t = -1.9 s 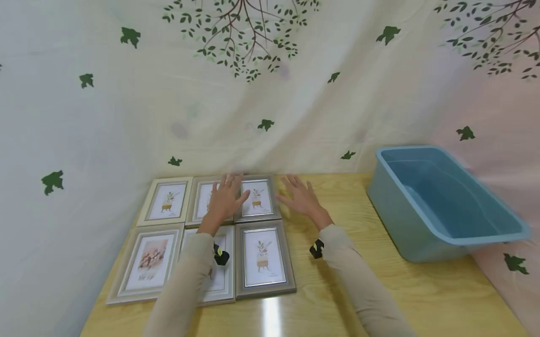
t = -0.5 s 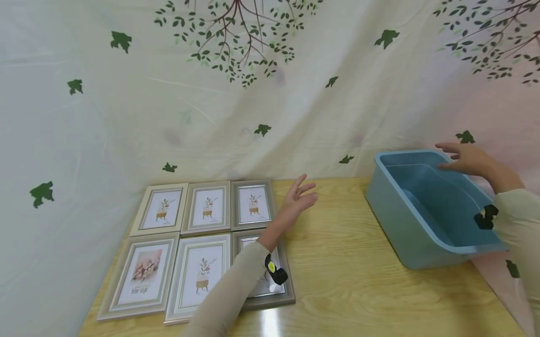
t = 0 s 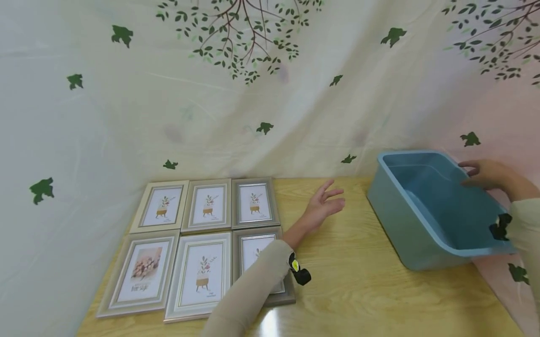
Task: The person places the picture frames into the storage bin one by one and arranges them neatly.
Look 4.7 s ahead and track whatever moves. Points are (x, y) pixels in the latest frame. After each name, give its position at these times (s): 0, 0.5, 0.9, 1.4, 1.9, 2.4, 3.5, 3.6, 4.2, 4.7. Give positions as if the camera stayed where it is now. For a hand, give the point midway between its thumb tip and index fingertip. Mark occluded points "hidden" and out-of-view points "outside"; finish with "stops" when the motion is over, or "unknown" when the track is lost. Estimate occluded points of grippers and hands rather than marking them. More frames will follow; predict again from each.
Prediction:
blue plastic storage bin: (429, 212) (420, 213) (413, 215) (393, 216) (366, 210) (343, 201) (327, 198) stops
left hand: (338, 189) (357, 195) (362, 197) (344, 194) (318, 185) (298, 177) (275, 174) (268, 173) (193, 165) (157, 177)

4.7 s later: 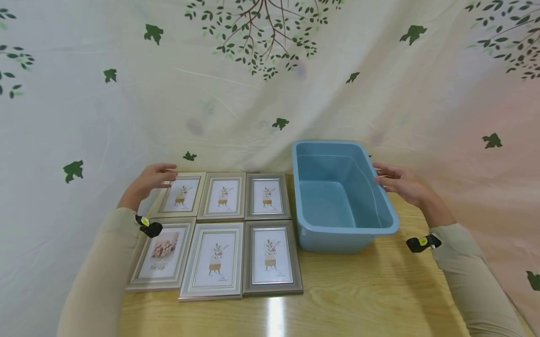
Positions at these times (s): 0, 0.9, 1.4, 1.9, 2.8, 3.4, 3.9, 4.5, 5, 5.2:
cream picture frame: (180, 195) (180, 195) (180, 195) (181, 192) (181, 192) (179, 188) (181, 185) (180, 183) (177, 180) (178, 177)
left hand: (177, 169) (163, 186) (166, 190) (167, 193) (165, 192) (163, 184) (164, 178) (165, 175) (162, 172) (163, 168)

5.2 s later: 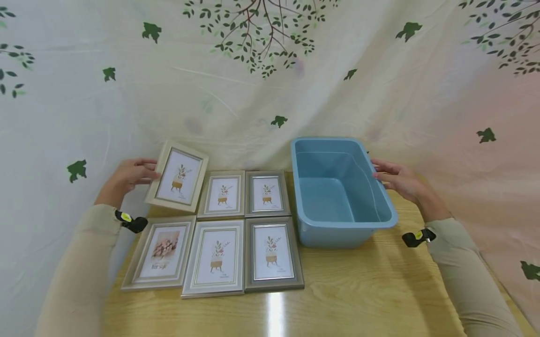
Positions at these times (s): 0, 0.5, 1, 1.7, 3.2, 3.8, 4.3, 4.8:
cream picture frame: (178, 176) (193, 162) (211, 157) (236, 141) (311, 126) (323, 131) (331, 133) (336, 142)
left hand: (161, 168) (173, 155) (191, 152) (212, 136) (287, 122) (301, 127) (312, 128) (320, 136)

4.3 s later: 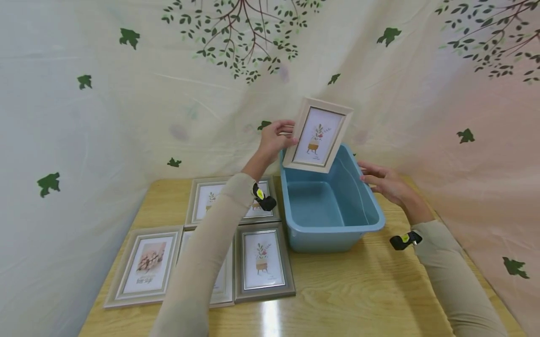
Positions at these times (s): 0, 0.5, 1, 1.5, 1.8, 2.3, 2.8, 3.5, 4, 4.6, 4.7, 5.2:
cream picture frame: (317, 137) (322, 146) (323, 155) (321, 157) (319, 161) (316, 167) stops
left hand: (298, 132) (306, 140) (309, 147) (308, 149) (308, 150) (308, 149) (305, 145) (301, 144) (300, 144) (299, 144) (299, 144) (296, 140)

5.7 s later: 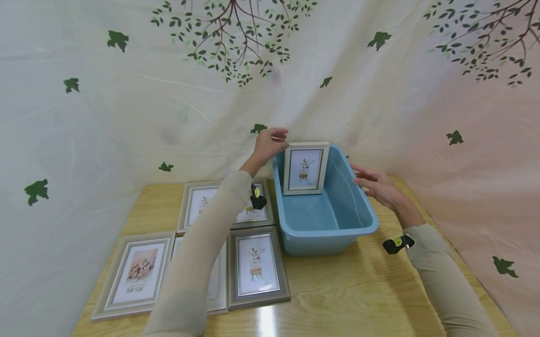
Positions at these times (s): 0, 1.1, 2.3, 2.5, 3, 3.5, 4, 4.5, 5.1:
left hand: (288, 138) (210, 168) (186, 196) (187, 197) (188, 196) (187, 192) (187, 189) (184, 186) (184, 181)

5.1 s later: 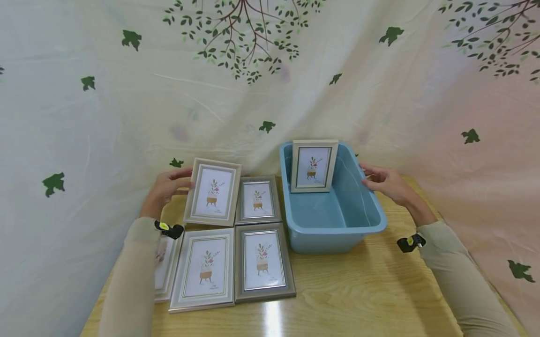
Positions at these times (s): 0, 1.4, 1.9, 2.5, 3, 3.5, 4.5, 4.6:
beige ridged picture frame: (213, 192) (229, 157) (250, 138) (282, 126) (309, 131) (320, 140) (329, 158) (330, 159)
left hand: (194, 177) (204, 142) (222, 122) (254, 109) (282, 113) (298, 122) (312, 137) (313, 138)

